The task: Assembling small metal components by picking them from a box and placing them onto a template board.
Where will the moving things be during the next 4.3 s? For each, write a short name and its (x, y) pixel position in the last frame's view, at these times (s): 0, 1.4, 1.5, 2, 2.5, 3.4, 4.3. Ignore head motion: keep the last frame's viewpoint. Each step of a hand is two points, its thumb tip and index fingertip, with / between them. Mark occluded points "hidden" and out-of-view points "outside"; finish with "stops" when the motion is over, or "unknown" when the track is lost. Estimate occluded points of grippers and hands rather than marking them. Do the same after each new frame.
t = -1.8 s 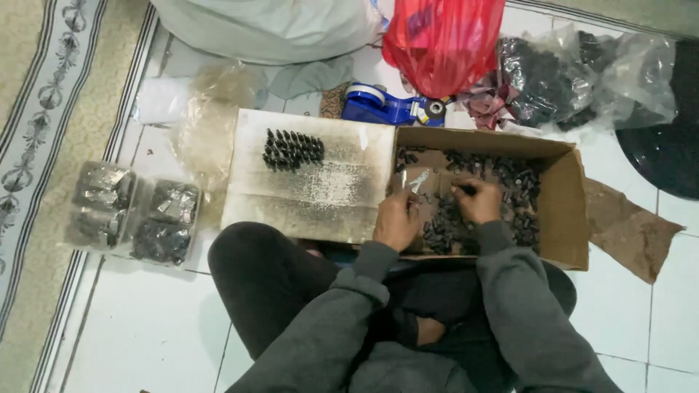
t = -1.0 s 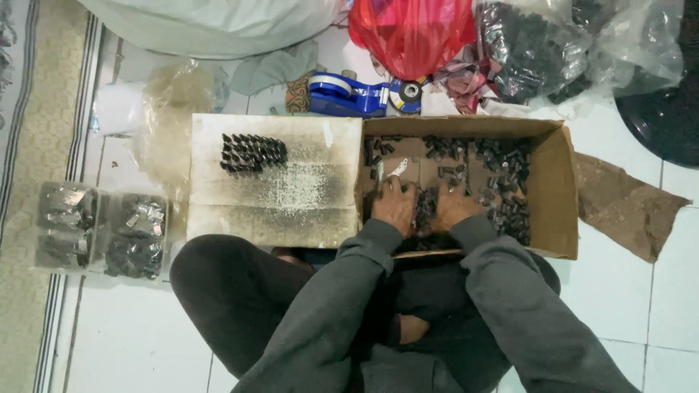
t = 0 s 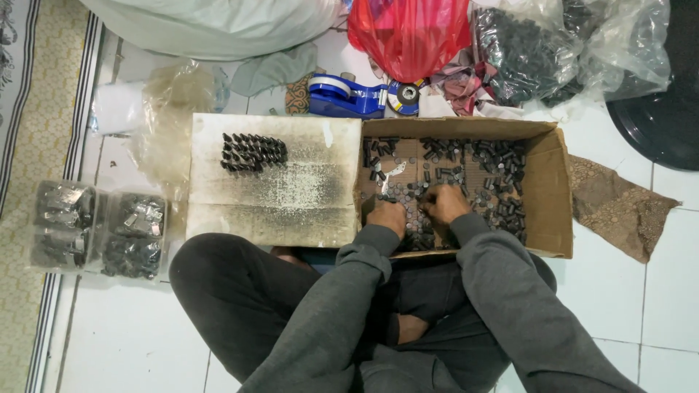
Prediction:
small dark metal component: hidden (353, 205) (349, 208) (318, 214) (317, 220) (330, 222) (270, 193)
left hand: (397, 217)/(395, 220) (350, 215)/(349, 200) (345, 219)/(341, 201) (312, 216)/(310, 211) (313, 223)/(306, 218) (323, 224)/(319, 218) (269, 206)/(257, 195)
right hand: (424, 204)/(424, 200) (411, 204)/(412, 197) (394, 198)/(399, 194) (328, 222)/(333, 212) (324, 224)/(328, 218) (333, 224)/(331, 217) (280, 199)/(276, 193)

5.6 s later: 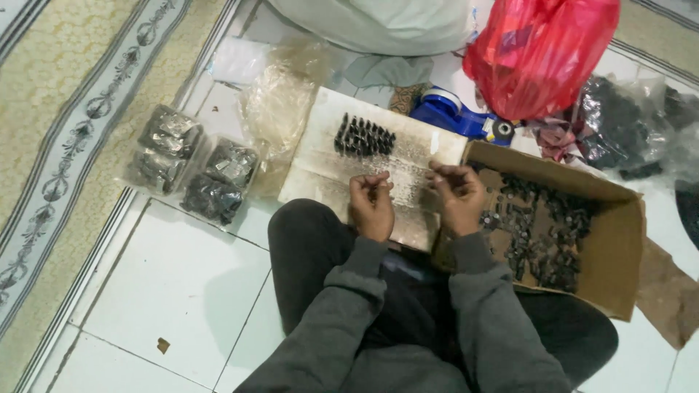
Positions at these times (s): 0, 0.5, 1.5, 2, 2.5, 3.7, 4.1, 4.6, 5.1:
small dark metal component: hidden hidden hidden (474, 200) (464, 208) (438, 203) (438, 214) (438, 205) (435, 208)
left hand: (381, 183)/(373, 183) (471, 210)/(475, 204) (490, 195)/(490, 192) (475, 205)/(468, 197) (459, 212)/(457, 199) (432, 206)/(422, 202) (437, 216)/(424, 208) (437, 205)/(426, 201) (434, 212)/(422, 207)
right hand: (434, 178)/(443, 173) (465, 237)/(469, 230) (474, 234)/(475, 231) (470, 230)/(475, 222) (469, 221)/(465, 214) (444, 204)/(449, 198) (441, 216)/(443, 211) (440, 209)/(444, 204) (435, 212)/(436, 208)

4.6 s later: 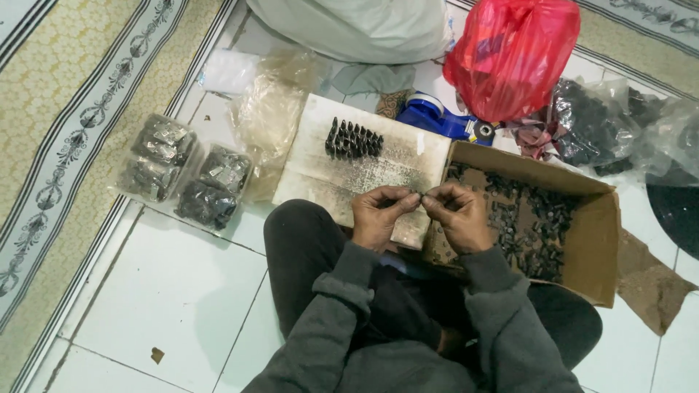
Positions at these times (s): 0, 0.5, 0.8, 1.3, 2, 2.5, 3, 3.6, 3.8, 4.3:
small dark metal component: (421, 195) (418, 200) (413, 194) (404, 192) (363, 160) (366, 159) hidden hidden hidden hidden
left hand: (419, 194)/(409, 191) (418, 202)/(407, 199) (407, 196)/(400, 196) (401, 194)/(394, 194) (362, 177)/(350, 172) (359, 178)/(351, 177) (426, 199)/(426, 198) (457, 189)/(457, 188) (459, 194)/(454, 197) (479, 193)/(475, 186)
right hand: (423, 200)/(427, 195) (419, 205)/(421, 201) (417, 199)/(414, 198) (404, 197)/(403, 192) (369, 173)/(369, 163) (375, 178)/(375, 165) (498, 203)/(503, 196) (454, 231)/(456, 222) (470, 216)/(474, 206) (502, 210)/(507, 207)

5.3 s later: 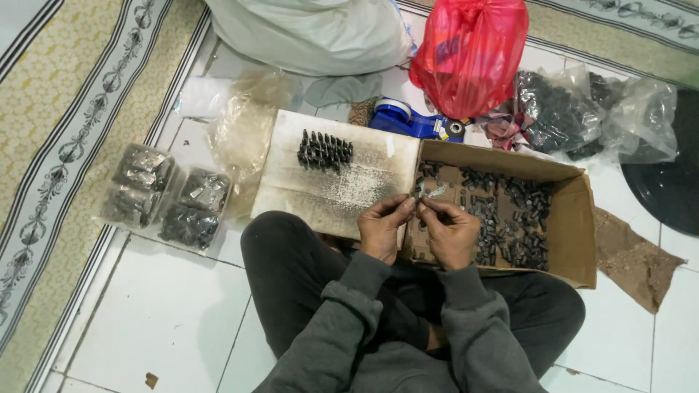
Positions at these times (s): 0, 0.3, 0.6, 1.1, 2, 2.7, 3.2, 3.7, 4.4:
small dark metal component: (417, 194) (412, 209) (408, 199) (370, 192) (338, 168) hidden hidden hidden hidden
left hand: (413, 200)/(407, 196) (412, 206)/(402, 201) (402, 202)/(396, 200) (369, 197)/(358, 191) (340, 187)/(341, 191) (412, 187)/(418, 183) (431, 161)/(434, 154) (428, 176)/(424, 176) (456, 179)/(451, 171)
right hand: (423, 204)/(426, 200) (416, 212)/(415, 206) (418, 209)/(416, 195) (375, 200)/(379, 193) (348, 182)/(356, 182) (454, 200)/(455, 195) (436, 179)/(442, 174) (433, 210)/(434, 206) (467, 192)/(470, 188)

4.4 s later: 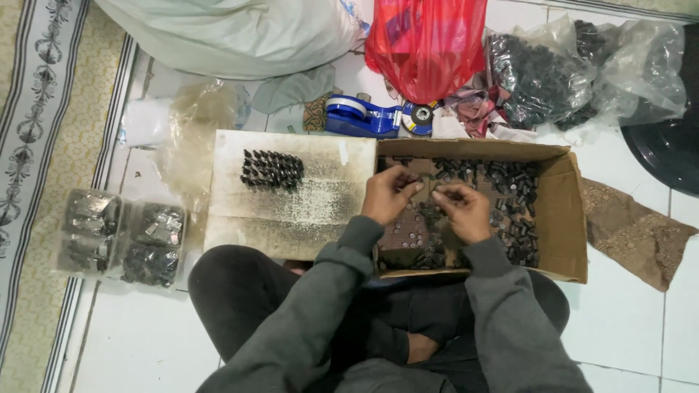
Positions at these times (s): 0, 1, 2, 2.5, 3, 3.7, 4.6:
small dark metal component: (422, 180) (347, 250) (341, 243) (293, 218) (266, 199) hidden hidden
left hand: (418, 185)/(412, 176) (343, 255)/(337, 249) (334, 248)/(331, 238) (296, 225)/(281, 215) (269, 219)/(260, 212) (320, 233)/(311, 226) (404, 212)/(396, 210)
right hand: (436, 194)/(439, 188) (357, 250)/(353, 245) (344, 245)/(346, 235) (301, 220)/(301, 213) (281, 216)/(273, 217) (360, 222)/(361, 218) (408, 213)/(410, 211)

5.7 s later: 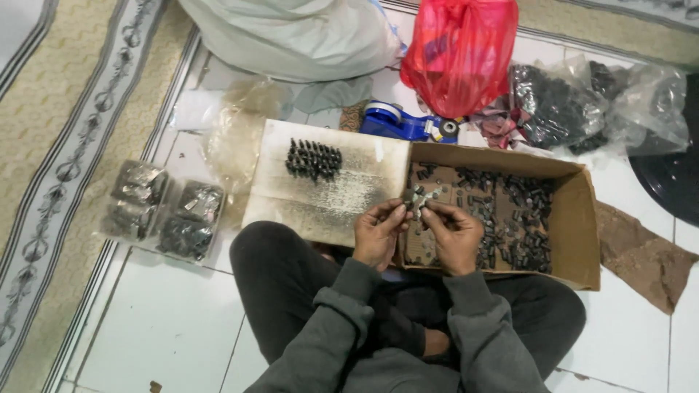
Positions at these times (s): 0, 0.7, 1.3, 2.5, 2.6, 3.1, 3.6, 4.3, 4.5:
small dark metal component: (408, 204) (372, 214) (367, 205) (313, 183) (313, 183) (312, 185) hidden hidden hidden
left hand: (403, 210)/(401, 202) (367, 217)/(363, 211) (361, 211)/(358, 206) (316, 201)/(309, 199) (316, 198)/(310, 197) (314, 201)/(308, 201) (394, 234)/(392, 230) (435, 168)/(431, 177) (433, 176)/(422, 173)
right hand: (425, 210)/(431, 204) (380, 217)/(380, 213) (374, 213)/(373, 203) (327, 196)/(323, 194) (326, 197)/(324, 202) (326, 203)/(329, 210) (428, 221)/(427, 218) (469, 194)/(473, 188) (465, 197)/(466, 190)

